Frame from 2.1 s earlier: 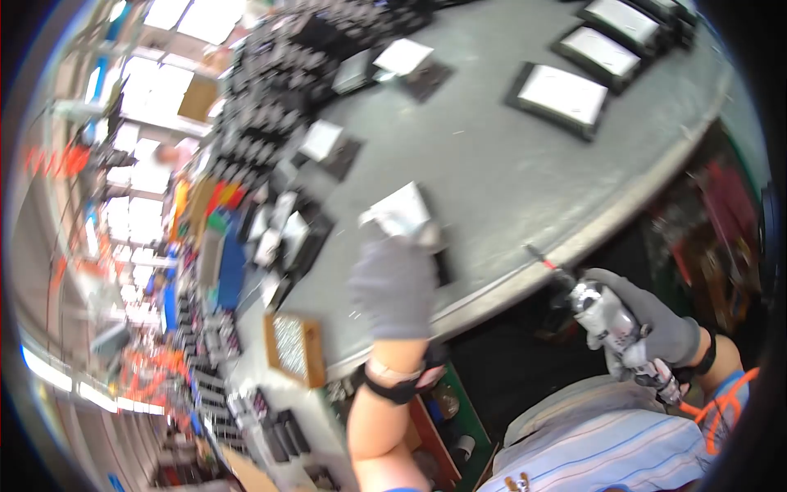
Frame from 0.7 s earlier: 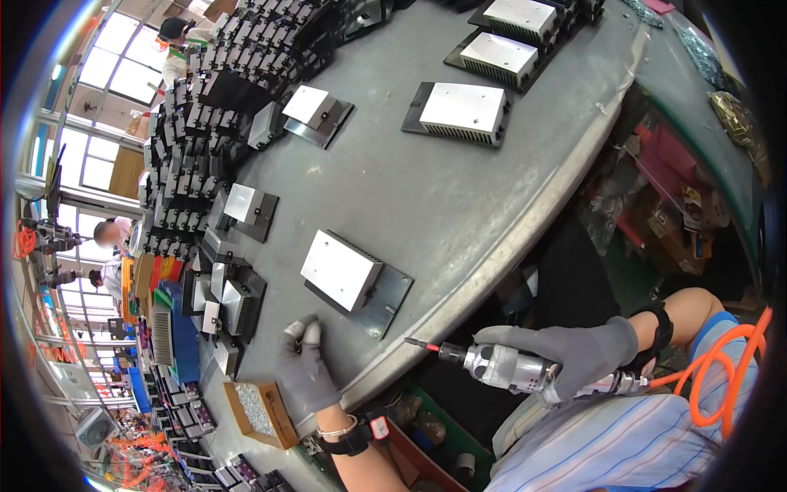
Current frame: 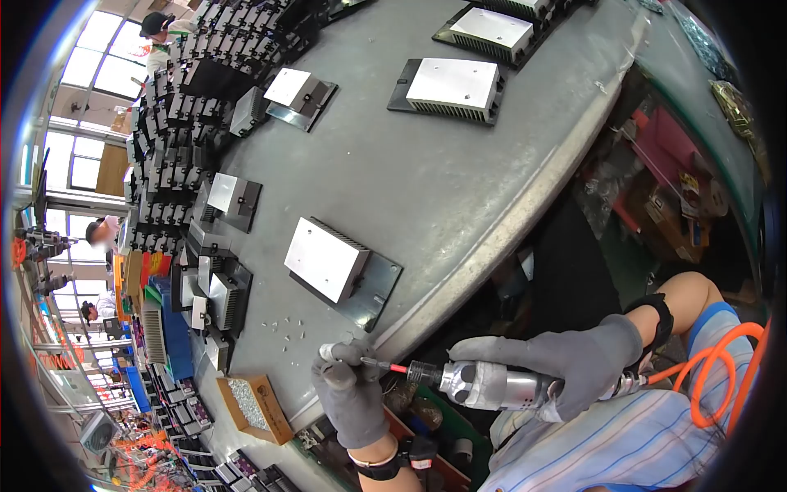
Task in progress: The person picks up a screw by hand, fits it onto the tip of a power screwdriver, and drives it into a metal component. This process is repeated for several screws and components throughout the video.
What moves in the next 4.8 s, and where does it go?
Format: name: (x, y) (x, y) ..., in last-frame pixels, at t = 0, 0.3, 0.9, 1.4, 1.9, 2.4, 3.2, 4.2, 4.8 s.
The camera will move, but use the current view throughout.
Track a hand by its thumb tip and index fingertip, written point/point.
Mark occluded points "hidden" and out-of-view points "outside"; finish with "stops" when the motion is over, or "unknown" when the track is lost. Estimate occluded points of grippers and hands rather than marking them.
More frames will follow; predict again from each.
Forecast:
silver pneumatic screwdriver with orange hose: (494, 385) (494, 387) (495, 399) (505, 385) (539, 321) (527, 317) (524, 316) (595, 311) (511, 394)
silver heat sink on black plate: (332, 263) (332, 263) (332, 263) (332, 263) (373, 260) (387, 259) (385, 259) hidden hidden
silver heat sink on black plate: (450, 87) (450, 87) (450, 87) (450, 87) (450, 87) (450, 87) (450, 87) (424, 181) (381, 260)
small silver screw: hidden hidden hidden (400, 374) (425, 284) (419, 275) hidden hidden hidden
left hand: (316, 366)/(355, 356) (352, 363)/(362, 356) (392, 405)/(375, 374) (399, 390)/(389, 372) (418, 299)/(358, 212) (441, 296)/(373, 212) (440, 300)/(379, 215) (453, 204)/(411, 121) (293, 316)/(285, 316)
right hand: (536, 431)/(458, 348) (539, 419)/(456, 348) (556, 416)/(457, 366) (548, 412)/(471, 356) (572, 351)/(504, 284) (561, 345)/(495, 285) (556, 350)/(485, 294) (626, 343)/(565, 281) (559, 415)/(472, 353)

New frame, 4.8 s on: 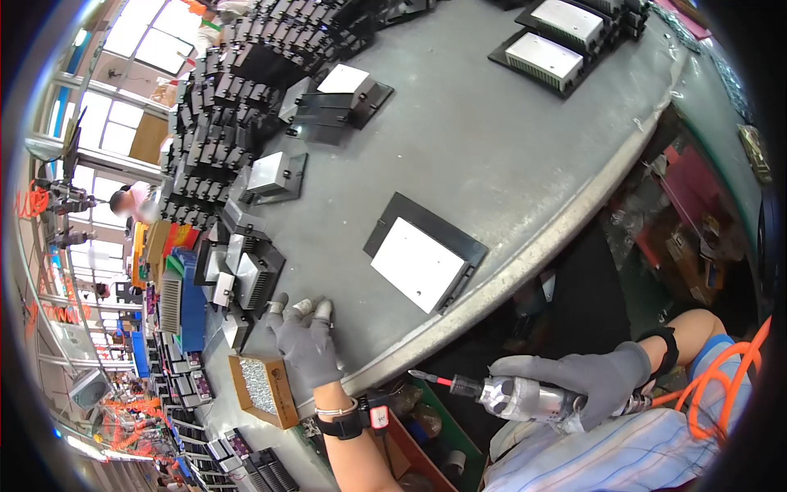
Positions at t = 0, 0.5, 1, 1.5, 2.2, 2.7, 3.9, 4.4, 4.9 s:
silver pneumatic screwdriver with orange hose: (526, 400) (531, 380) (536, 375) (571, 338) (561, 324) (552, 354) (521, 378) (527, 376) (542, 379)
silver heat sink on black plate: (421, 260) (421, 260) (421, 260) (421, 260) (424, 260) (422, 241) stops
small silver screw: hidden (414, 346) (446, 315) (476, 283) (475, 264) hidden hidden hidden hidden
left hand: (323, 305)/(315, 303) (404, 334)/(403, 328) (416, 338)/(422, 335) (479, 315)/(390, 253) (466, 300)/(438, 230) (338, 323)/(319, 315) (378, 331)/(375, 323) (410, 353)/(411, 345) (447, 338)/(440, 337)
right hand: (567, 425)/(496, 358) (561, 425)/(503, 342) (569, 418)/(504, 341) (600, 366)/(546, 302) (594, 357)/(531, 296) (581, 388)/(528, 317) (560, 411)/(493, 340) (572, 402)/(487, 351) (576, 416)/(513, 346)

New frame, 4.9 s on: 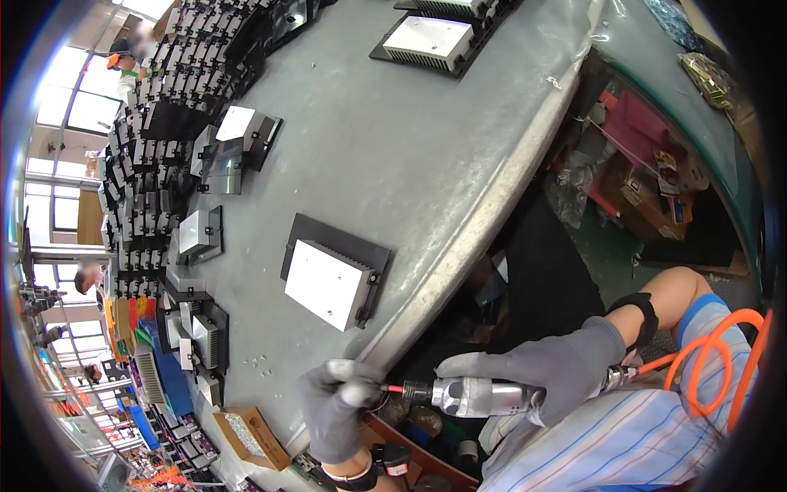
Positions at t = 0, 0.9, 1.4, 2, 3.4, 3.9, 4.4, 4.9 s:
silver pneumatic screwdriver with orange hose: (484, 397) (483, 396) (480, 351) (467, 360) (470, 380) (463, 405) stops
silver heat sink on black plate: (330, 279) (330, 279) (334, 279) (334, 279) (331, 314) stops
small silver screw: hidden (364, 379) (363, 315) (359, 318) hidden hidden hidden hidden
left hand: (366, 380)/(369, 373) (317, 386)/(362, 374) (393, 326)/(314, 262) (392, 322)/(324, 259) (267, 374)/(262, 370) (315, 391)/(329, 381) (312, 385)/(337, 380) (322, 393)/(343, 379)
right hand: (530, 430)/(447, 368) (539, 420)/(448, 360) (516, 378)/(443, 316) (503, 400)/(434, 335) (510, 406)/(436, 346) (508, 436)/(426, 372) (505, 433)/(420, 371) (509, 426)/(421, 378)

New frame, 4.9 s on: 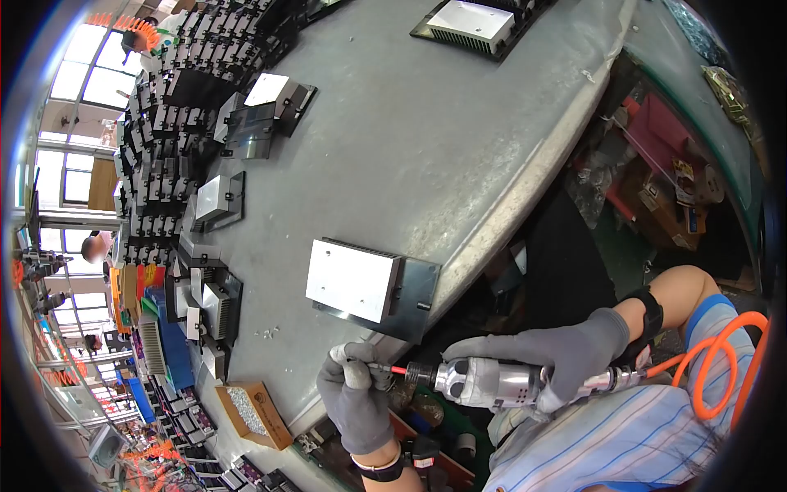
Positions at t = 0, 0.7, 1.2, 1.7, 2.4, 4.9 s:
silver pneumatic screwdriver with orange hose: (489, 383) (514, 337) (510, 332) (534, 323) (711, 282) hidden
silver heat sink on black plate: (360, 283) (364, 287) (363, 283) (341, 278) outside outside
small silver screw: (370, 365) (398, 300) (399, 292) hidden hidden hidden
left hand: (345, 363)/(367, 352) (419, 317)/(336, 257) (415, 314)/(346, 255) (379, 302)/(317, 245) (536, 4)/outside unknown
right hand: (537, 406)/(450, 352) (550, 368)/(477, 310) (547, 367)/(472, 309) (570, 365)/(493, 296) (669, 257)/(614, 183) unknown

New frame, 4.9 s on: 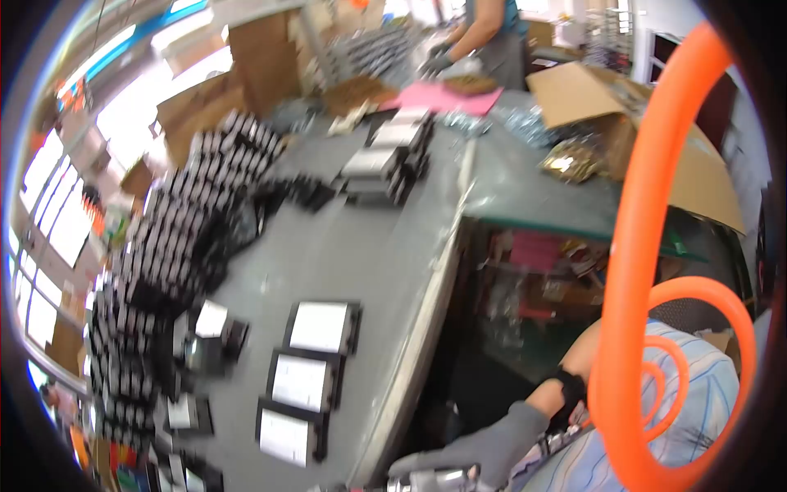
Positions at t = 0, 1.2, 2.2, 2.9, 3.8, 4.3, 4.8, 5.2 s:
silver pneumatic screwdriver with orange hose: hidden (445, 468) (411, 440) (439, 466) (433, 481) (419, 489) (429, 486) (425, 461)
silver heat sink on black plate: (289, 435) (289, 435) (299, 439) (304, 443) stops
small silver screw: hidden (357, 479) (327, 431) hidden hidden hidden hidden hidden
small silver screw: hidden hidden hidden hidden hidden outside outside (335, 460)

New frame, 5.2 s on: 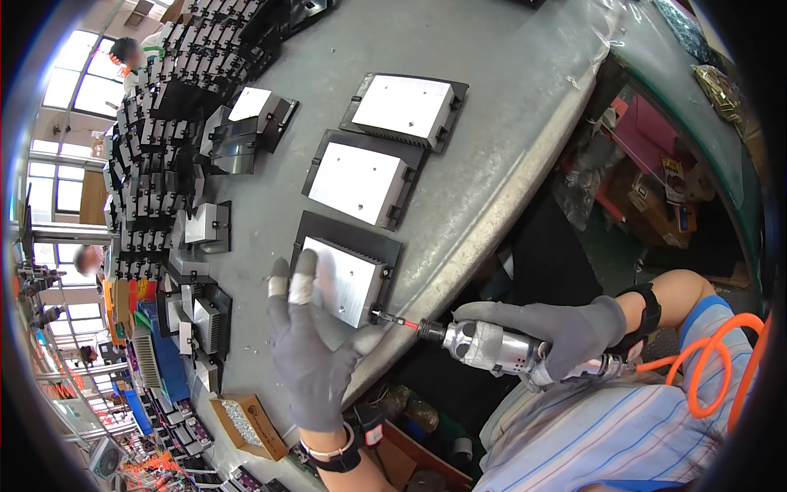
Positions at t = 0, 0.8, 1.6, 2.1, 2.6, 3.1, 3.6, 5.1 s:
silver pneumatic screwdriver with orange hose: (494, 348) (486, 350) (626, 386) (588, 376) (542, 362) (493, 345) (506, 346) (485, 348)
silver heat sink on black plate: (342, 277) (345, 274) (344, 263) (344, 263) (344, 263) (352, 261) (351, 264) (349, 288)
left hand: (392, 326)/(302, 264) (399, 321)/(340, 252) (296, 272)/(284, 258) unknown
right hand: (534, 375)/(456, 319) (528, 387)/(454, 324) (532, 415)/(452, 339) unknown

